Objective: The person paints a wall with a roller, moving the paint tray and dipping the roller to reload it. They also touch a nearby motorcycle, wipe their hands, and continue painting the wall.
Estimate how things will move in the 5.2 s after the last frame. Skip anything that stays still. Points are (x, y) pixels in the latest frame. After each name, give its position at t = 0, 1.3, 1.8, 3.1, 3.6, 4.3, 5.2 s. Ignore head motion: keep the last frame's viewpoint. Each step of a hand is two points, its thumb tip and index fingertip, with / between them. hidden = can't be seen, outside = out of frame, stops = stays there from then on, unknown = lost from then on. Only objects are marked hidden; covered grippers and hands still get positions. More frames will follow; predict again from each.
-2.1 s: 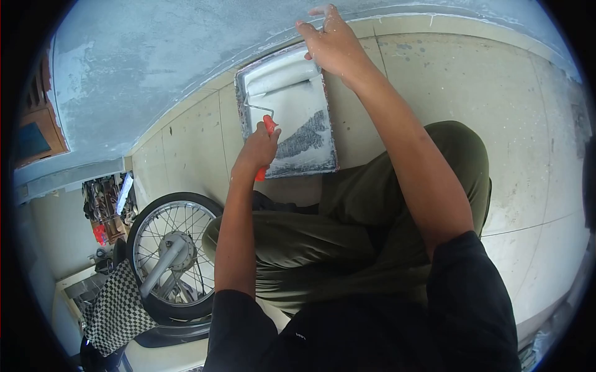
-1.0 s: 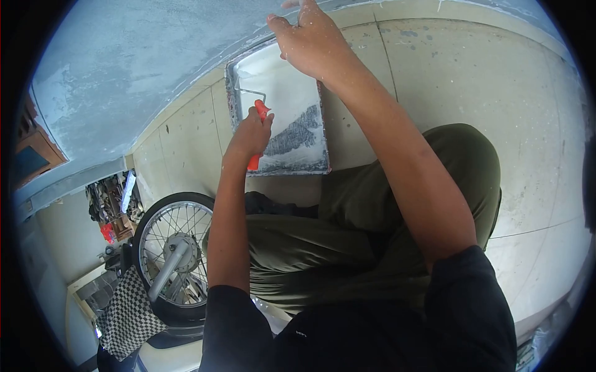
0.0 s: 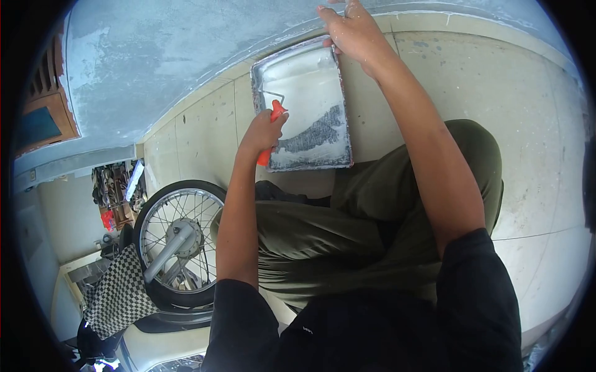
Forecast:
paint roller with orange handle: (277, 106) (285, 118) (288, 109) (284, 97) (275, 110) (254, 176) (277, 198)
left hand: (287, 115)/(278, 124) (293, 128)/(281, 126) (295, 120)/(283, 117) (292, 111)/(288, 121) (285, 120)/(277, 128) (265, 187)/(261, 192) (284, 216)/(286, 208)
right hand: (323, 10)/outside (316, 22)/(343, 9) (315, 25)/(336, 15) (298, 39)/(310, 32) (303, 36)/(313, 27) (299, 41)/(311, 31) (298, 49)/(311, 38)

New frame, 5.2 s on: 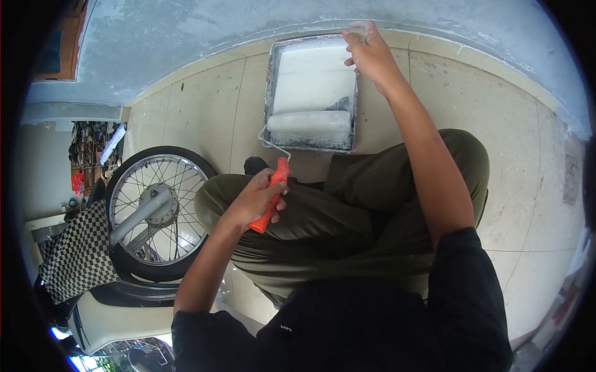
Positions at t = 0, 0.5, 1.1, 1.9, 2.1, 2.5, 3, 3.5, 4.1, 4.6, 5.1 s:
paint roller with orange handle: (282, 166) (278, 162) (249, 143) (264, 123) (267, 127) (278, 146) (276, 146) (284, 128) (268, 137) (261, 149) (271, 129)
left hand: (286, 184)/(287, 178) (268, 186)/(274, 178) (215, 170)/(220, 160) (258, 169)/(268, 168) (248, 175)/(261, 178) (241, 209)/(258, 202) (245, 203)/(257, 207) (260, 170)/(258, 181) (271, 204)/(277, 190) (251, 205)/(245, 200) (262, 181)/(255, 174)
right hand: (343, 33)/(352, 29) (278, 209)/(301, 210) (235, 186)/(237, 179) (239, 178)/(244, 168) (228, 180)/(235, 170) (218, 197)/(227, 189) (224, 196)/(232, 189) (235, 181)/(242, 175) unknown

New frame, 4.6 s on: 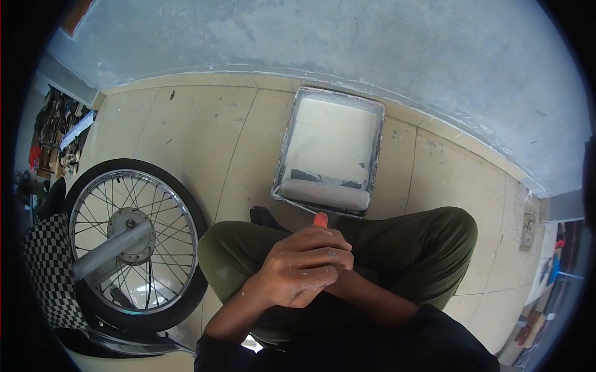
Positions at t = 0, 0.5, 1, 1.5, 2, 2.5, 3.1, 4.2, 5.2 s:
paint roller with orange handle: (320, 219) (329, 198) (329, 217) (327, 210) (327, 234) (273, 286) (277, 133) (236, 56) (302, 54)
left hand: (332, 283)/(325, 278) (341, 259)/(334, 251) (339, 277)/(332, 273) (329, 274)/(325, 271) (273, 272)/(283, 261) (297, 236)/(317, 240) (267, 141)/(298, 120) (147, 146)/(164, 115) (152, 151)/(172, 119)
right hand: (276, 267)/(284, 257) (284, 249)/(292, 241) unknown

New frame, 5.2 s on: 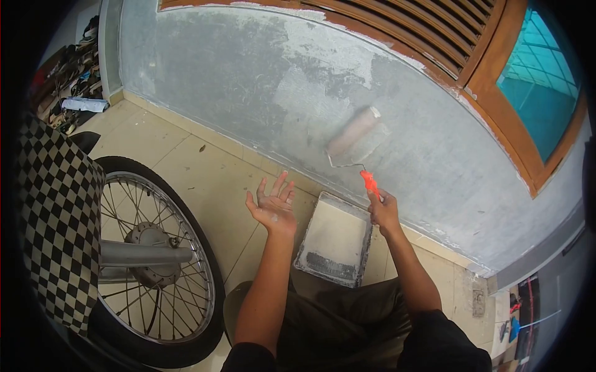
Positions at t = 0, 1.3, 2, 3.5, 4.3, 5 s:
paint roller with orange handle: (366, 176) (391, 152) (415, 151) (457, 172) (449, 183) (412, 160)
left hand: (246, 191)/(266, 177) (253, 192)/(260, 187) (263, 193)/(265, 192) (269, 198)/(273, 200) (280, 198)/(284, 201) (269, 202)/(272, 204)
right hand: (369, 191)/(367, 190) (401, 166)/(399, 166) (427, 165)/(426, 164) (466, 183)/(462, 189) (452, 200)/(448, 202) (420, 176)/(419, 184)

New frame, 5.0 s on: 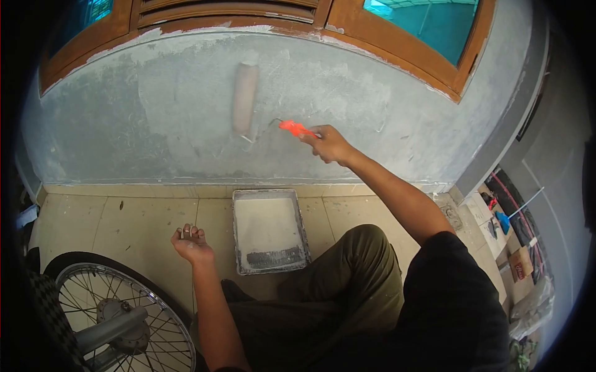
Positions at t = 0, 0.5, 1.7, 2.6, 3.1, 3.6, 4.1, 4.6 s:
paint roller with orange handle: (286, 126) (426, 165) (390, 178) (438, 175) (459, 162) (448, 157) (463, 155) (428, 157)
left hand: (178, 231)/(181, 231) (185, 226)/(188, 226) (176, 234)/(182, 234) (166, 224)/(169, 221) (173, 227)/(179, 225) (170, 227)/(182, 224) (179, 219)/(184, 221) (186, 222)/(187, 218)
right hand: (301, 137)/(306, 145) (428, 172)/(428, 179) (397, 190)/(399, 193) (444, 183)/(445, 185) (458, 166)/(459, 173) (455, 166)/(455, 171) (462, 159)/(464, 164) (435, 169)/(436, 173)

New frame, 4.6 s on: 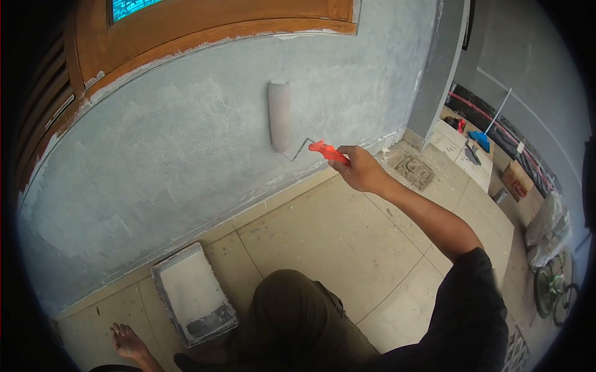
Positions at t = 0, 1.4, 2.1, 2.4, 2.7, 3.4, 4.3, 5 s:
paint roller with orange handle: (316, 147) (195, 180) (337, 124) (351, 112) (284, 149) (129, 245) (322, 171) (101, 283)
left hand: (114, 335)/(115, 330) (109, 353)/(107, 345) (107, 360)/(104, 351) (105, 358)/(101, 350) (107, 356)/(104, 347) (112, 362)/(110, 352) (108, 353)/(107, 343) (113, 359)/(113, 349)
right hand: (332, 162)/(342, 164) (219, 193)/(230, 187) (344, 133)/(350, 140) (355, 118)/(361, 130) (291, 166)/(309, 170) (144, 254)/(152, 243) (326, 185)/(337, 186) (112, 290)/(117, 283)

